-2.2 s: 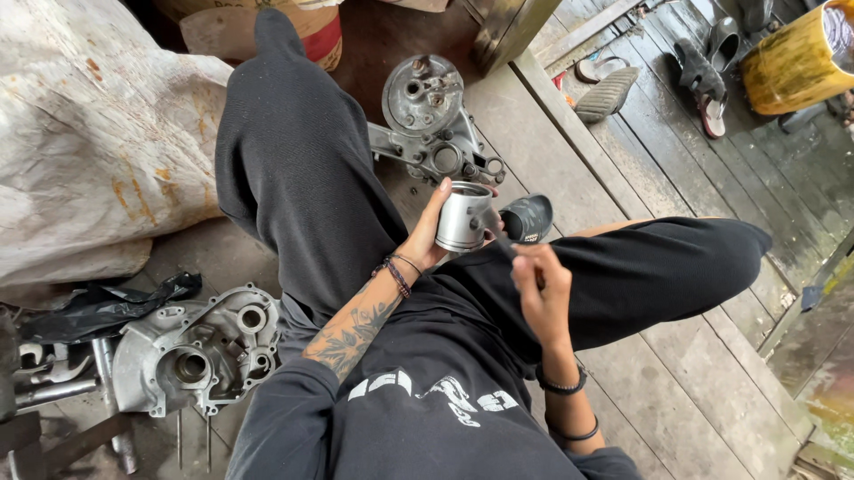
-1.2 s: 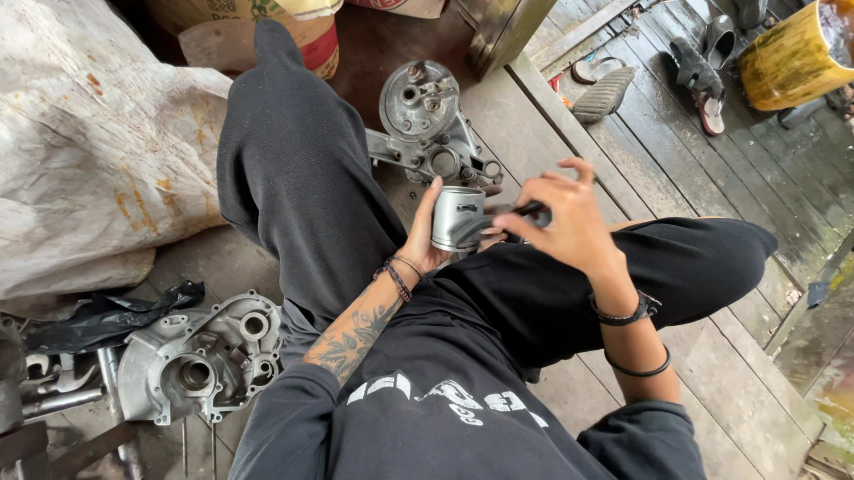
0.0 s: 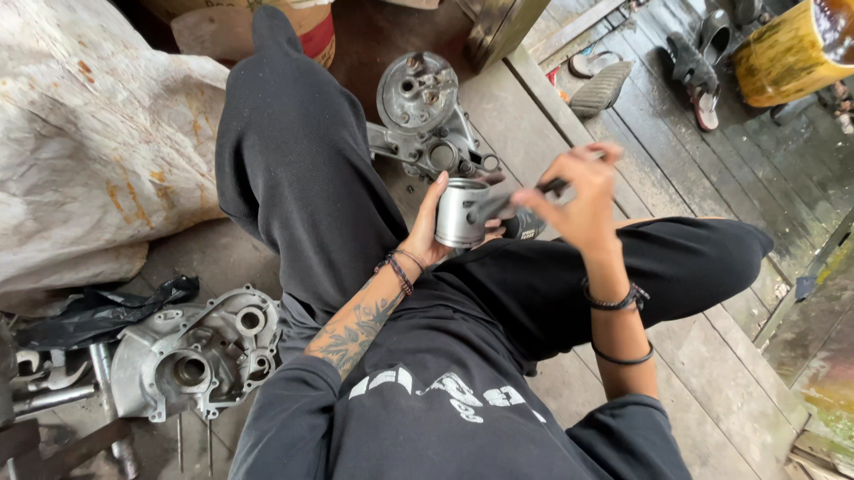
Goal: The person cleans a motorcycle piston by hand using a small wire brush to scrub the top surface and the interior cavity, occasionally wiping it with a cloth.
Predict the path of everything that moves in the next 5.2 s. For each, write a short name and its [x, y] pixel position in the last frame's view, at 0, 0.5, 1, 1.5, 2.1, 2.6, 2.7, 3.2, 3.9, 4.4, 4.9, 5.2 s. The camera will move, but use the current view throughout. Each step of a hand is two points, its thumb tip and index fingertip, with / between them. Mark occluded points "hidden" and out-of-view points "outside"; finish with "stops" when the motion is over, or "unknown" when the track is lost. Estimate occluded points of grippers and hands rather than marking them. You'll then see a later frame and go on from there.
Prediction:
small black-handled brush: [536, 192] [553, 181] [547, 196] [536, 206] [556, 188] [547, 196] [534, 204] [533, 205] [544, 195] [532, 203] [516, 217] [521, 212]
left hand: [449, 171]/[499, 175] [459, 166]/[491, 178] [466, 176]/[483, 182] [474, 169]/[485, 173] [458, 172]/[492, 171] stops
right hand: [505, 197]/[541, 187] [518, 185]/[556, 181] [508, 199]/[542, 190] [497, 219]/[528, 202] [516, 192]/[552, 187] [505, 200]/[539, 192] [492, 214]/[528, 200] [493, 218]/[525, 200] [506, 199]/[536, 193] [489, 210]/[522, 197] [480, 233]/[510, 217] [485, 220]/[518, 206]

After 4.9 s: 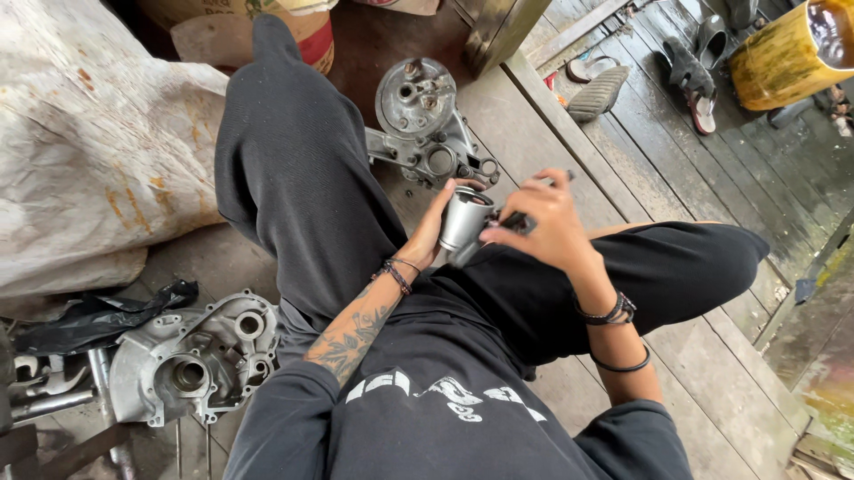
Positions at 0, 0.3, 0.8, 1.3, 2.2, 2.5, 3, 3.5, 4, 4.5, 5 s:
silver metal piston: [463, 220] [462, 219] [463, 224] [461, 223] [458, 216] [454, 218] [442, 200] [448, 209] stops
small black-handled brush: [512, 221] [517, 216] [525, 213] [520, 213] [530, 193] [521, 196] [515, 173] [519, 188] [493, 214] [506, 202] [521, 186]
left hand: [453, 180]/[483, 182] [448, 178]/[481, 182] [453, 184]/[491, 192] [447, 179]/[482, 187] [460, 183]/[480, 177] [445, 186]/[464, 178] [433, 174]/[456, 166] [444, 179]/[466, 174] [436, 170]/[463, 172] [429, 163]/[464, 172] [439, 165]/[472, 176]
right hand: [477, 237]/[506, 221] [481, 224]/[514, 210] [494, 221]/[525, 215] [492, 220]/[520, 217] [504, 194]/[525, 197] [496, 195]/[515, 190] [486, 176]/[506, 173] [485, 195]/[510, 194] [465, 226]/[484, 221] [472, 219]/[493, 215] [493, 189]/[510, 190]

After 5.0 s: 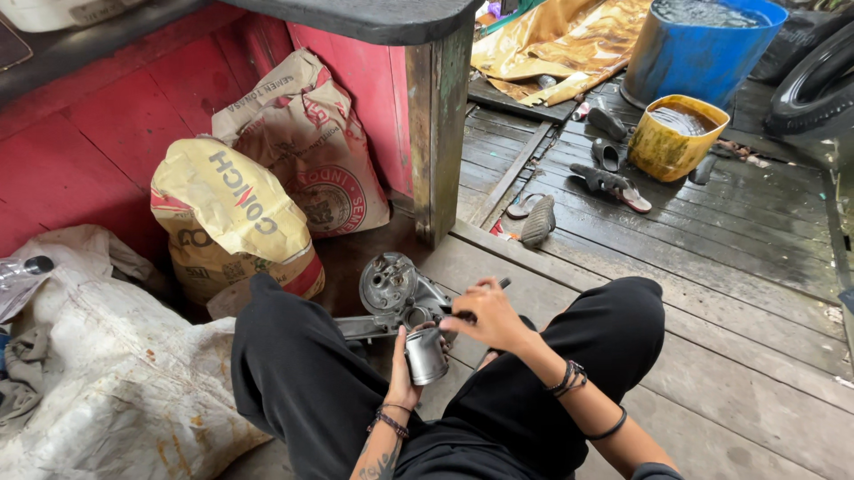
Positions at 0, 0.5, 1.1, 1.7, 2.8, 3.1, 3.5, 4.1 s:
small black-handled brush: [462, 316] [459, 323] [459, 321] [461, 316] [457, 331] [460, 327] [454, 344] [456, 345]
right hand: [439, 327]/[458, 322] [434, 343]/[449, 335] [435, 335]/[449, 331] [434, 326]/[451, 323] [435, 352]/[452, 349] [436, 343]/[450, 340] [436, 355]/[453, 350] [439, 368]/[454, 357]

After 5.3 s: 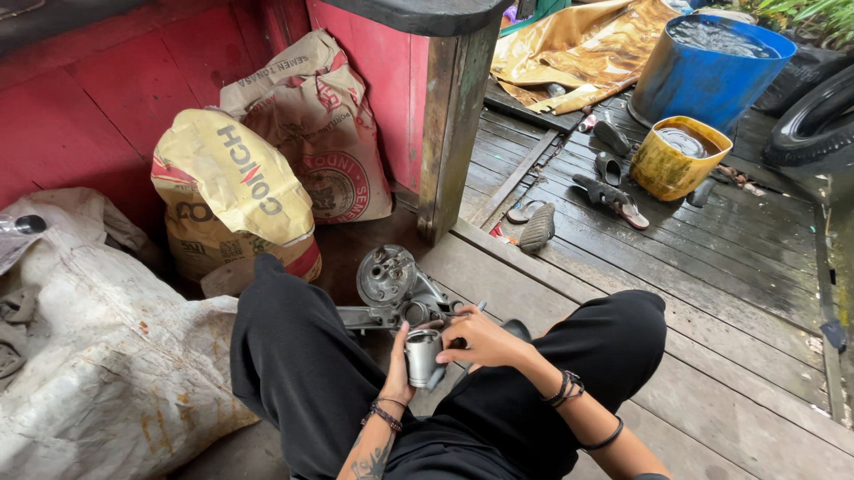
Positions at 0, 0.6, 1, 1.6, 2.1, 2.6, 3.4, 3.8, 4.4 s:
small black-handled brush: [456, 344] [458, 340] [462, 315] [463, 324] [463, 315] [459, 332] [455, 344] [462, 318] [462, 317]
right hand: [437, 360]/[454, 359] [436, 357]/[447, 351] [441, 323]/[461, 322] [440, 335]/[457, 334] [443, 323]/[461, 326] [436, 346]/[448, 340] [436, 362]/[451, 356] [441, 325]/[456, 325] [443, 325]/[455, 322]

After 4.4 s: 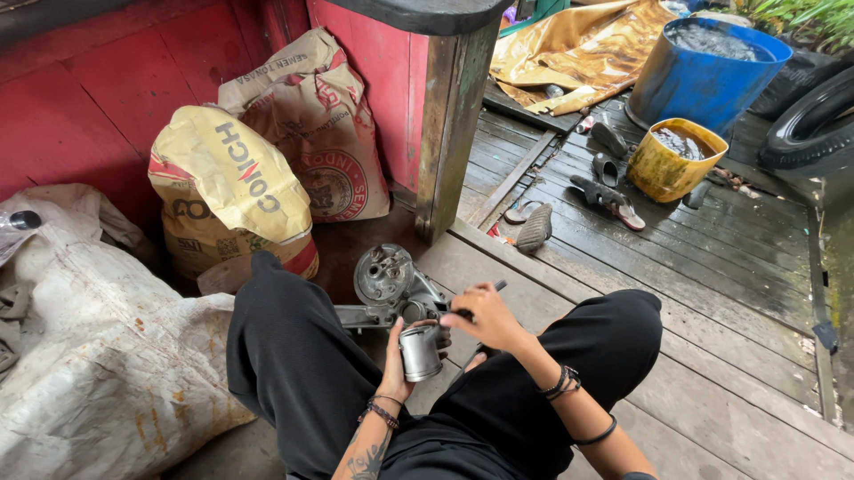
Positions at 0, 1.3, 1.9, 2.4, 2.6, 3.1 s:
silver metal piston: [420, 352] [438, 351] [408, 316] [418, 317] stops
small black-handled brush: [460, 315] [471, 294] [464, 305] [464, 305] [458, 315] [468, 303]
left hand: [401, 317]/[437, 323] [458, 362]/[440, 325] [385, 312]/[423, 317] [404, 319]/[430, 307] [407, 319]/[428, 310] [414, 322]/[426, 311]
right hand: [442, 322]/[453, 319] [466, 293]/[463, 291] [452, 303]/[455, 311] [449, 314]/[452, 314] [445, 324]/[449, 326] [448, 309]/[456, 310]

